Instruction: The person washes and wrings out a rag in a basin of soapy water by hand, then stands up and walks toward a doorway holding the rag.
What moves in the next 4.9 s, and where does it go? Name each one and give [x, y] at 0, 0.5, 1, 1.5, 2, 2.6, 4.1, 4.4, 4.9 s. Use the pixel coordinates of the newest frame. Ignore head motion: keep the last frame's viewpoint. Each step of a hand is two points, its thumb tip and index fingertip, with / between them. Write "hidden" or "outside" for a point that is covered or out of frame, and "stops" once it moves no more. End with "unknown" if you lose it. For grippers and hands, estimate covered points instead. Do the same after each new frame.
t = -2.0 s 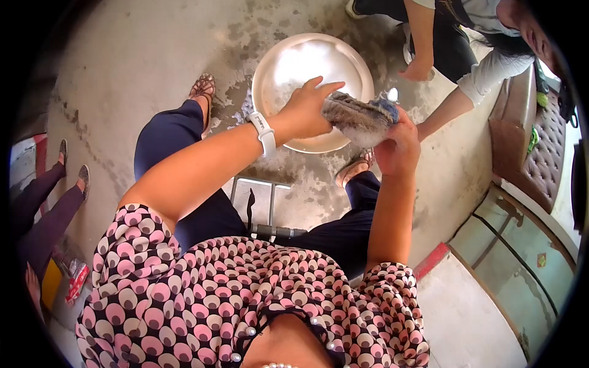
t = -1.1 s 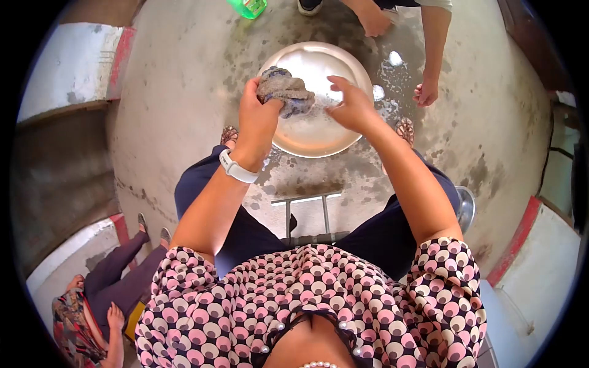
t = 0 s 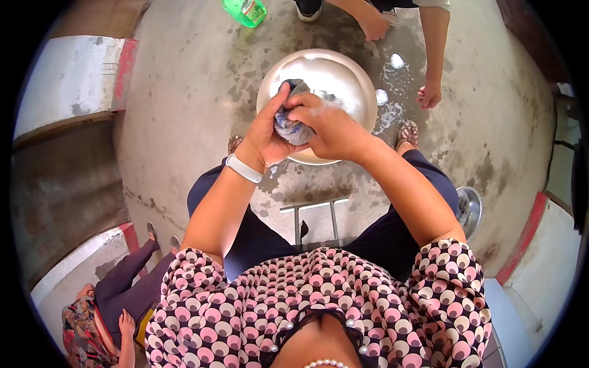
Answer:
gray and blue rag: [293, 114] [284, 108] [296, 134] [309, 133] [310, 130] [305, 115] [314, 125] [311, 115] [313, 149]
left hand: [281, 81]/[306, 93] [292, 114]/[303, 100] [283, 126]/[327, 126] [321, 136]/[332, 138] [333, 136]/[331, 134] [296, 110]/[328, 123] [331, 133]/[315, 119] [318, 123]/[327, 128] [321, 136]/[335, 147]
right hand: [309, 130]/[293, 115] [304, 100]/[309, 77] [294, 80]/[277, 77] [288, 97]/[288, 98] [296, 94]/[296, 89] [322, 58]/[300, 59] [300, 83]/[298, 84] [316, 62]/[301, 69] [297, 90]/[294, 89]

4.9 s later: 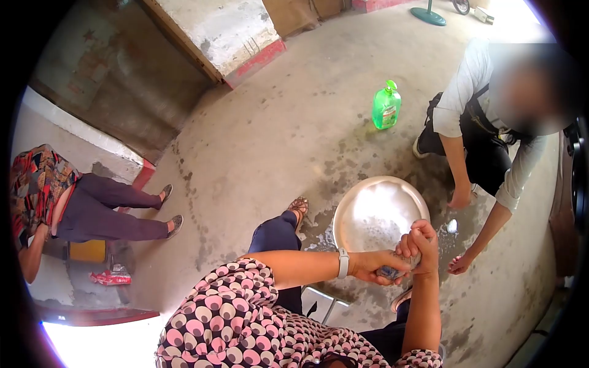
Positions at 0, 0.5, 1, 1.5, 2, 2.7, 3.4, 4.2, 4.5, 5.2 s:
gray and blue rag: [398, 267] [400, 250] [391, 251] [396, 249] [410, 252] [401, 250] [396, 247] [397, 226] [396, 229] [419, 237]
left hand: [407, 263]/[406, 272] [401, 266]/[400, 257] [400, 260]/[398, 238] [402, 257]/[396, 241] [408, 256]/[408, 268] [403, 265]/[399, 258] [402, 260]/[397, 244] [397, 210]/[392, 207] [401, 208]/[397, 210] [398, 213]/[395, 216]
right hand: [417, 230]/[415, 228] [401, 222]/[402, 220] [404, 220]/[405, 219] [417, 220]/[416, 221] [435, 225]/[422, 209] [410, 218]/[407, 218] [408, 222]/[406, 221] [411, 231]/[411, 226] [408, 233]/[412, 227] [437, 226]/[434, 222]

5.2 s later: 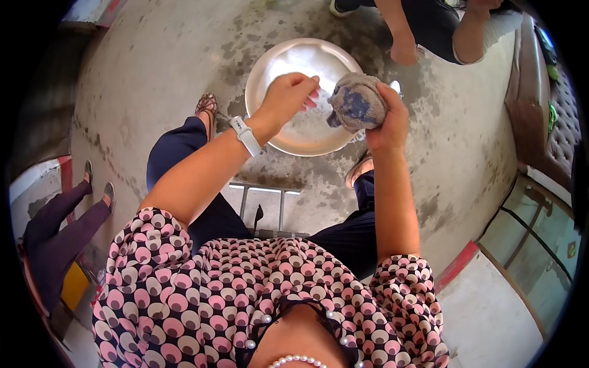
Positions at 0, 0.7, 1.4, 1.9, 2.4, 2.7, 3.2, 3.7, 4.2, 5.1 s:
gray and blue rag: [356, 102] [321, 95] [331, 108] [359, 100] [335, 136] [336, 132] [335, 131] [337, 126] [328, 129] [344, 141]
left hand: [316, 74]/[315, 79] [312, 60]/[312, 63] [339, 159]/[370, 142] [335, 100]/[334, 85] [332, 88]/[344, 106] [324, 84]/[336, 108] [328, 88]/[311, 71] [328, 82]/[354, 86] [345, 115]/[347, 94] [332, 126]/[335, 112]
right hand: [380, 84]/[374, 81] [350, 83]/[350, 89] [321, 101]/[323, 83] [340, 93]/[347, 63] [309, 112]/[314, 99] [307, 117]/[310, 103] [305, 110]/[306, 93] [303, 120]/[303, 107] [302, 121]/[303, 110] [315, 131]/[317, 122]

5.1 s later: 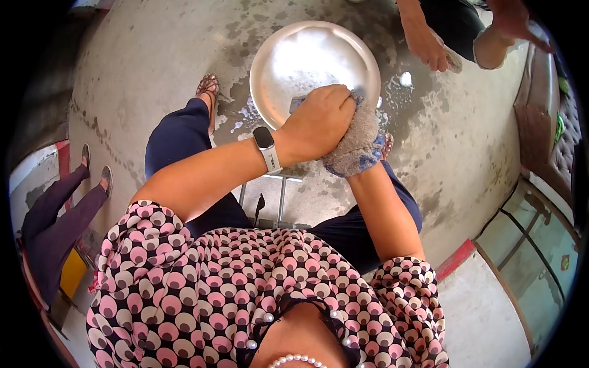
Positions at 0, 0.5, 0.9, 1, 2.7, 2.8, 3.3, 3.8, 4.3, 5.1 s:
gray and blue rag: [354, 134] [366, 112] [349, 131] [352, 138] [377, 161] [382, 184] [378, 179] [380, 191] [385, 190] [399, 218]
left hand: [345, 119]/[348, 103] [354, 92]/[355, 99] [344, 110]/[344, 116] [335, 125]/[331, 131] unknown
right hand: [323, 120]/[326, 110] [355, 77]/[350, 65] [336, 89]/[334, 85] [328, 107]/[329, 101] [374, 136]/[373, 141] [386, 160]/[382, 163] [381, 154]/[375, 157] [357, 167]/[378, 174] [386, 165]/[378, 168] [381, 211]/[397, 215]

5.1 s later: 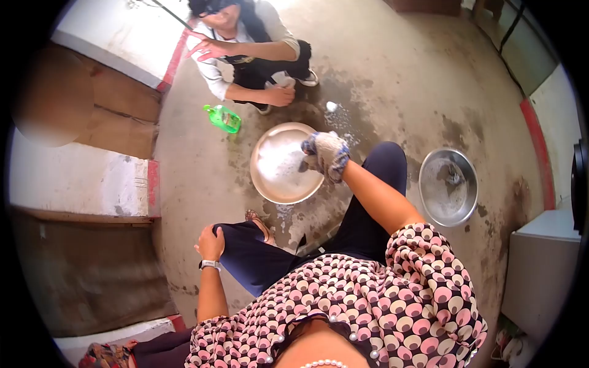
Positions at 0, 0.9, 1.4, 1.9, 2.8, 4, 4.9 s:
gray and blue rag: [327, 155] [308, 144] [305, 154] [417, 115] [485, 32] outside hidden
left hand: [220, 228]/[213, 224] [218, 215]/[215, 213] [233, 200]/[234, 193] [330, 122]/[332, 123] [321, 24]/[323, 28] outside unknown
right hand: [309, 163]/[318, 154] [293, 146]/[295, 143] [301, 152]/[301, 144] [431, 108]/[422, 109] [497, 19]/[486, 21] outside unknown

